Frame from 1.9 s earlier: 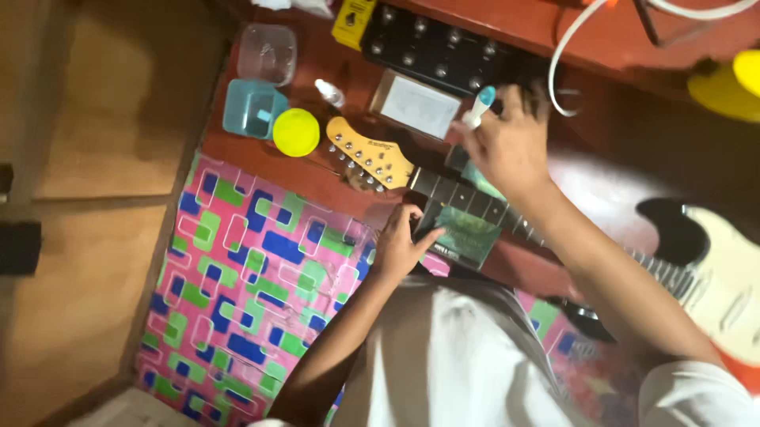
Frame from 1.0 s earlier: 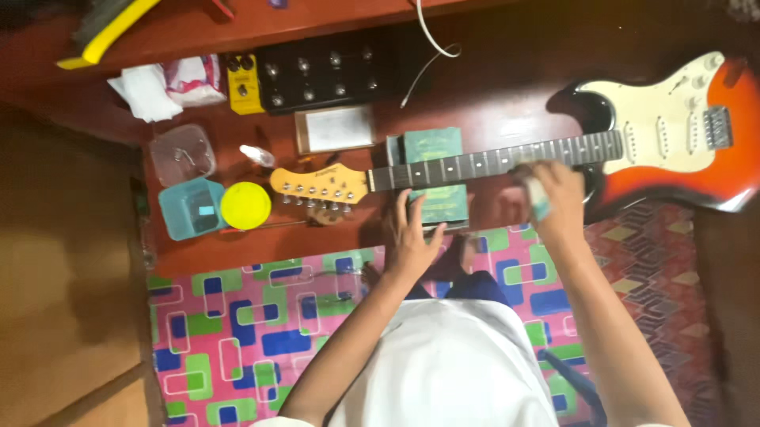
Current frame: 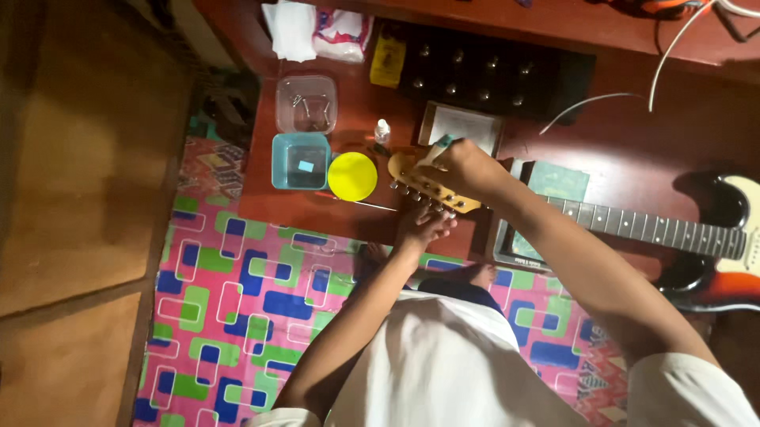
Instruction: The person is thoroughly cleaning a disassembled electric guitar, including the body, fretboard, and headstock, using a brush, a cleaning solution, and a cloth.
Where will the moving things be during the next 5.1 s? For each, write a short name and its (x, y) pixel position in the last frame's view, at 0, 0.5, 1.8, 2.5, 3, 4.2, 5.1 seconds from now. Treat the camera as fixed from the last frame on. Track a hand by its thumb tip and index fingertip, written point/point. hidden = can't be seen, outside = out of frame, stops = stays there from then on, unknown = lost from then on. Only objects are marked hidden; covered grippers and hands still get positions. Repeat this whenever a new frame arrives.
white brush with teal tip: (432, 154) (403, 131) (510, 201) (442, 188) (502, 199) (463, 189) (440, 169)
left hand: (448, 212)/(444, 204) (447, 212)/(443, 205) (448, 224)/(449, 205) (422, 213)/(421, 206) (433, 223)/(438, 216) (434, 200)/(436, 205) (421, 199)/(424, 204)
right hand: (416, 173)/(429, 176) (390, 160)/(408, 163) (481, 198)/(484, 199) (427, 179)/(432, 186) (478, 191)/(483, 192) (439, 196)/(436, 195) (402, 176)/(421, 190)

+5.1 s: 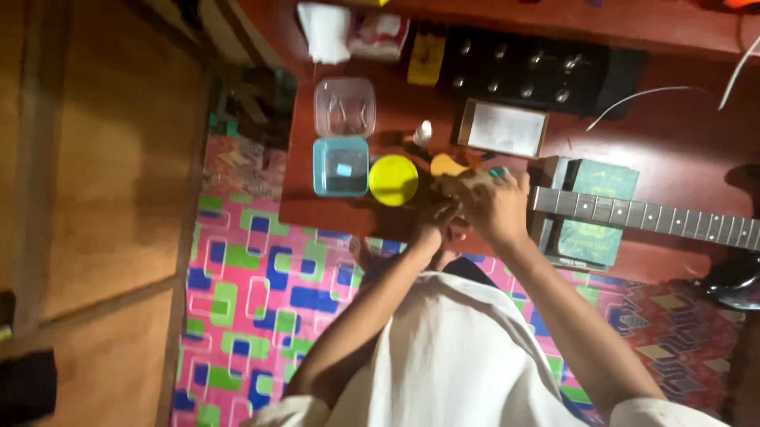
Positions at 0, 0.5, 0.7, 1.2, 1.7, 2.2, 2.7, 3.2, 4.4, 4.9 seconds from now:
white brush with teal tip: (487, 176) (495, 187) (523, 242) (508, 265) (500, 256) (491, 250) (478, 239) (469, 237) (446, 223) (505, 195)
left hand: (458, 202)/(460, 206) (452, 194)/(454, 199) (471, 205)/(470, 206) (471, 204)/(466, 219) (459, 194)/(461, 202) (452, 199)/(451, 199) (435, 203)/(450, 198) (438, 198)/(441, 201) (429, 211)/(440, 199) (444, 217)/(450, 205)
right hand: (448, 184)/(467, 196) (471, 192)/(475, 185) (504, 237)/(504, 233) (493, 240)/(495, 239) (486, 224)/(484, 221) (481, 225)/(478, 225) (474, 222)/(468, 221) (468, 217)/(459, 217) (440, 197)/(434, 198) (498, 189)/(503, 189)

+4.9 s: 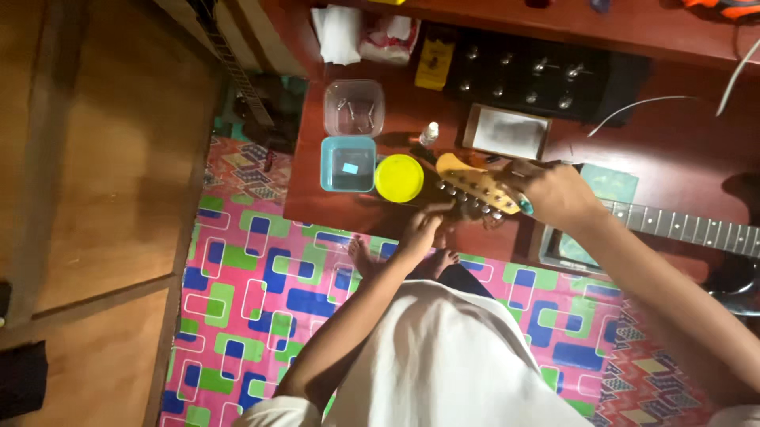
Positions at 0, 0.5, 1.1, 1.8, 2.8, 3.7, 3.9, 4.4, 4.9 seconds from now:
white brush with teal tip: (513, 195) (537, 188) (507, 178) (505, 217) (490, 228) (437, 219) stops
small white spray bottle: (429, 134) (429, 134) (433, 130) (437, 132) (427, 158) (431, 225) (433, 222) (632, 291) outside
brown cloth: (475, 211) (475, 211) (475, 211) (475, 211) (475, 211) (489, 228) (515, 235) (692, 343) outside
left hand: (450, 217)/(457, 206) (438, 179)/(435, 185) (442, 136)/(443, 116) (442, 138)/(446, 119) (424, 159)/(437, 138) (433, 235)/(436, 209) (435, 233)/(439, 206) (675, 319)/(666, 319) outside
right hand: (506, 188)/(510, 190) (536, 183)/(537, 176) (500, 201)/(509, 184) (497, 206)/(498, 202) (470, 233)/(479, 239) (494, 222)/(500, 230) (536, 248)/(539, 245) (753, 338)/(745, 331) outside

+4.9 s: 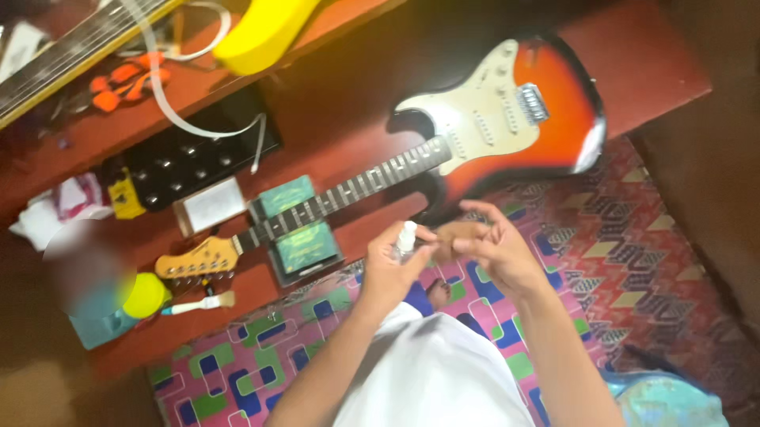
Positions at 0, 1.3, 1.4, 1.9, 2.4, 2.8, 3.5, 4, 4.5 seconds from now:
small white spray bottle: (405, 241) (523, 130) (523, 133) (455, 121) (452, 127) (498, 117) (497, 114) (509, 114) (521, 113)
brown cloth: (457, 241) (568, 107) (561, 113) (564, 113) (561, 116) (561, 112) (561, 114) (561, 112) (553, 81)
left hand: (434, 246)/(432, 232) (537, 135)/(515, 118) (535, 138)/(513, 120) (467, 130)/(454, 117) (471, 145)/(454, 128) (513, 120)/(479, 104) (505, 118)/(488, 102) (518, 115)/(502, 97) (530, 120)/(512, 102)
right hand: (455, 248)/(464, 203) (580, 107)/(574, 100) (576, 127)/(558, 110) (583, 134)/(564, 102) (580, 138)/(560, 105) (580, 135)/(561, 103) (580, 137)/(560, 105) (580, 135)/(562, 103) (558, 104)/(544, 82)

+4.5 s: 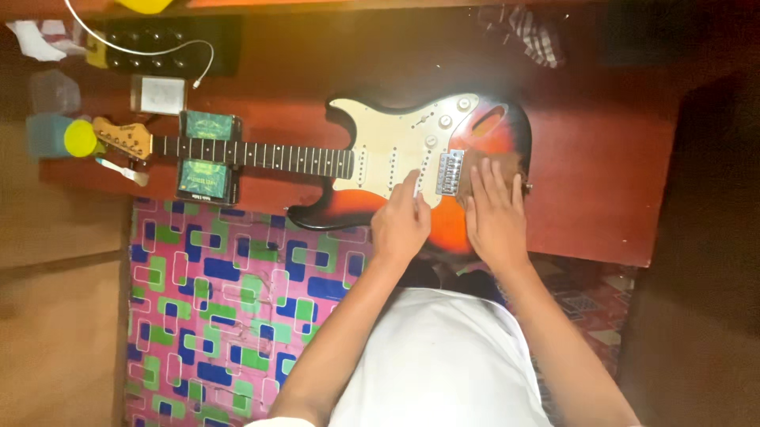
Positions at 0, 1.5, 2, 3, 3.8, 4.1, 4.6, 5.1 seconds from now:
small white spray bottle: (417, 187) (342, 196) (310, 190) hidden (405, 208) hidden hidden hidden
brown cloth: (488, 172) (416, 161) (382, 184) (471, 235) (450, 163) (452, 178) (494, 134) (500, 119)
left hand: (420, 199)/(418, 172) (344, 206)/(351, 180) (317, 202)/(315, 172) (435, 198)/(447, 171) (408, 217)/(410, 189) (426, 166)/(431, 138) (437, 141)/(446, 116) (465, 117)/(474, 100)
right hand: (470, 198)/(472, 169) (401, 175)/(409, 149) (374, 212)/(372, 186) (470, 252)/(483, 231) (444, 192)/(434, 168) (444, 212)/(430, 190) (500, 158)/(504, 133) (498, 143)/(507, 117)

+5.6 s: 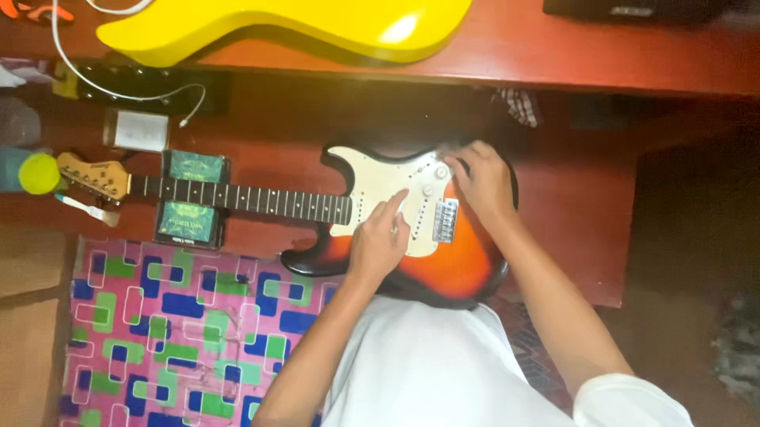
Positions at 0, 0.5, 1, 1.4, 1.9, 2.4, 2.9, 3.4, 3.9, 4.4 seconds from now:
small white spray bottle: (399, 210) (379, 204) (374, 216) (370, 225) hidden hidden hidden hidden hidden hidden
brown cloth: (451, 151) (433, 184) (444, 221) (485, 222) (389, 260) (471, 279) (540, 291) (503, 258) (490, 249) (462, 263)
left hand: (399, 218)/(408, 191) (378, 213)/(384, 185) (415, 189)/(427, 168) (368, 233)/(381, 208) (339, 256)/(353, 235) (401, 281)/(419, 261) (496, 245)/(503, 227) (389, 180)/(387, 165) (382, 186)/(387, 167) (395, 210)/(400, 187)
right hand: (443, 162)/(448, 158) (430, 200)/(428, 193) (444, 233)/(447, 230) (485, 248)/(481, 223) (389, 284)/(379, 261) (470, 299)/(469, 284) (547, 303)/(547, 294) (513, 276)/(510, 268) (503, 263)/(497, 252) (472, 279)/(467, 267)

